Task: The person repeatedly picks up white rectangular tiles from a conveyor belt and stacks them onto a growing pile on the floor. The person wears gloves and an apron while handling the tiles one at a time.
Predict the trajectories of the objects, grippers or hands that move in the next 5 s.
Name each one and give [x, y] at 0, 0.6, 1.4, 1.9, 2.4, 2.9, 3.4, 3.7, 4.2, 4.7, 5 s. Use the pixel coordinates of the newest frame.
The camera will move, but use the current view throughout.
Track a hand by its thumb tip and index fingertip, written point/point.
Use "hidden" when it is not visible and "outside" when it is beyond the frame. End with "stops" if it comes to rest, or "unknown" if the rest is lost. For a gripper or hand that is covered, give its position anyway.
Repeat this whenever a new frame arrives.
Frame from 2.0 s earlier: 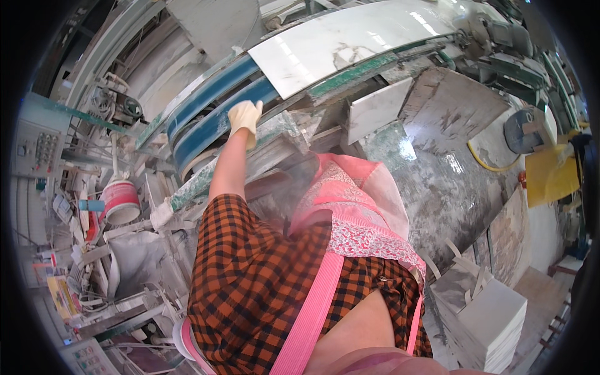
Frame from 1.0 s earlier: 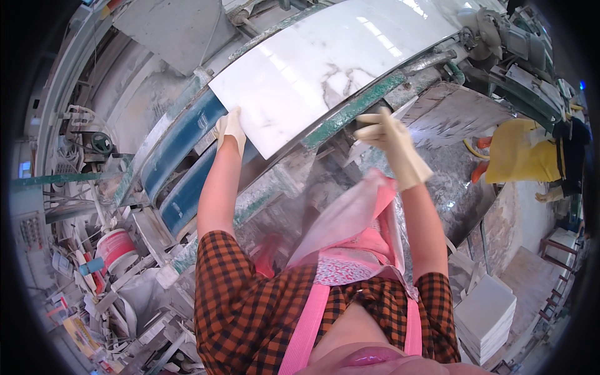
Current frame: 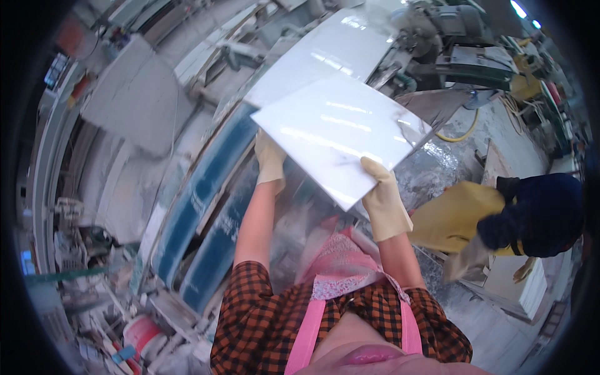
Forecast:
white marble tile with dark corner veins: [342, 134] [440, 182] [450, 219] [493, 220] [518, 223] [528, 228] [528, 234] [525, 241] [521, 246] [522, 251] [520, 252]
white marble tile with faint veins: [298, 71] [311, 83] [291, 72] [452, 141] [498, 155] [512, 146] [518, 174] [518, 182] [517, 181] [518, 184] [519, 188]
left hand: [285, 129]/[275, 123] [266, 116]/[269, 114] [262, 51]/[263, 58] [440, 120]/[436, 125] [493, 137]/[490, 141] [511, 134]/[510, 139] [520, 159]/[516, 161] [521, 167]/[518, 167] [522, 168]/[515, 169] [521, 171]/[517, 172] [522, 175]/[518, 175]
right hand: [365, 163]/[361, 143] [447, 209]/[444, 198] [449, 228]/[449, 222] [488, 222]/[484, 217] [515, 226]/[512, 229] [524, 233]/[522, 234] [521, 246]/[520, 246] [518, 254]/[519, 253] [515, 258]/[515, 257] [519, 257]/[519, 256] [517, 253]/[516, 254]

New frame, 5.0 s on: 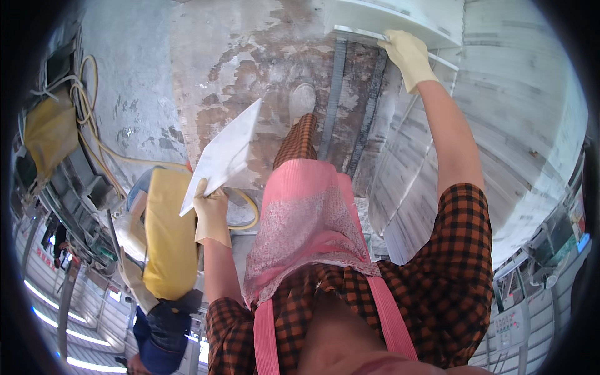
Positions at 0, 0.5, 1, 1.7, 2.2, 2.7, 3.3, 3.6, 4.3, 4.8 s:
white marble tile with faint veins: [225, 155] [222, 156] [259, 121] [372, 77] [380, 68] [381, 36] stops
left hand: [201, 181]/[206, 171] [201, 179]/[203, 172] [248, 136]/[250, 125] [373, 85]/[377, 83] [390, 70]/[393, 75] [318, 52]/[306, 38] [332, 41]/[331, 21] [318, 42]/[310, 30] [320, 98]/[317, 89] [316, 86]/[312, 75]
right hand: [385, 42]/[388, 41] [382, 33]/[388, 27] [343, 107]/[348, 88] [401, 89]/[395, 87] [417, 72]/[408, 68] [413, 54]/[405, 49] [389, 36]/[396, 35] [418, 47]/[409, 47] [438, 39]/[398, 36] [420, 25]/[388, 32]

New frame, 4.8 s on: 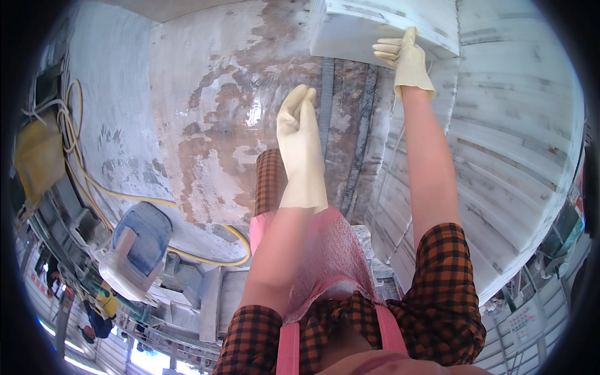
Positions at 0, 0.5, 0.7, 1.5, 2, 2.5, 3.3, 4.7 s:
white marble tile with faint veins: [375, 40] [375, 40] [375, 40] [373, 44] [374, 43] [378, 55] [361, 106] [366, 82]
left hand: [307, 103]/[302, 92] [305, 104]/[298, 95] [310, 102]/[304, 91] [337, 6]/[318, 20] [336, 5]/[333, 24] [326, 40]/[318, 42] [293, 120]/[275, 108] [347, 85]/[356, 76]
right hand: [415, 28]/[380, 40] [412, 23]/[385, 36] [411, 24]/[387, 39] [401, 23]/[382, 37] [400, 23]/[379, 37] [412, 29]/[409, 37] [374, 115]/[366, 109] [378, 100]/[377, 93]

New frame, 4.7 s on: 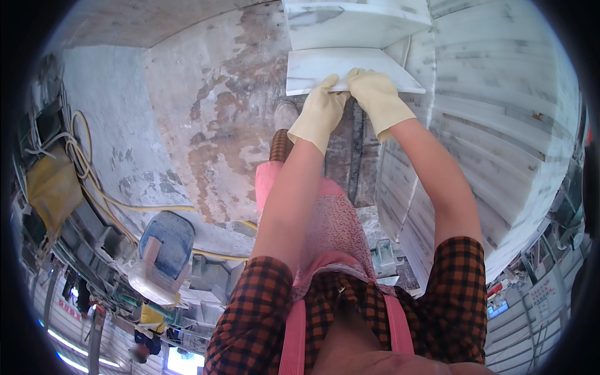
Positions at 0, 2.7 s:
white marble tile with faint veins: [347, 71] [350, 36]
left hand: [329, 78]/[336, 67] [253, 195]/[248, 190]

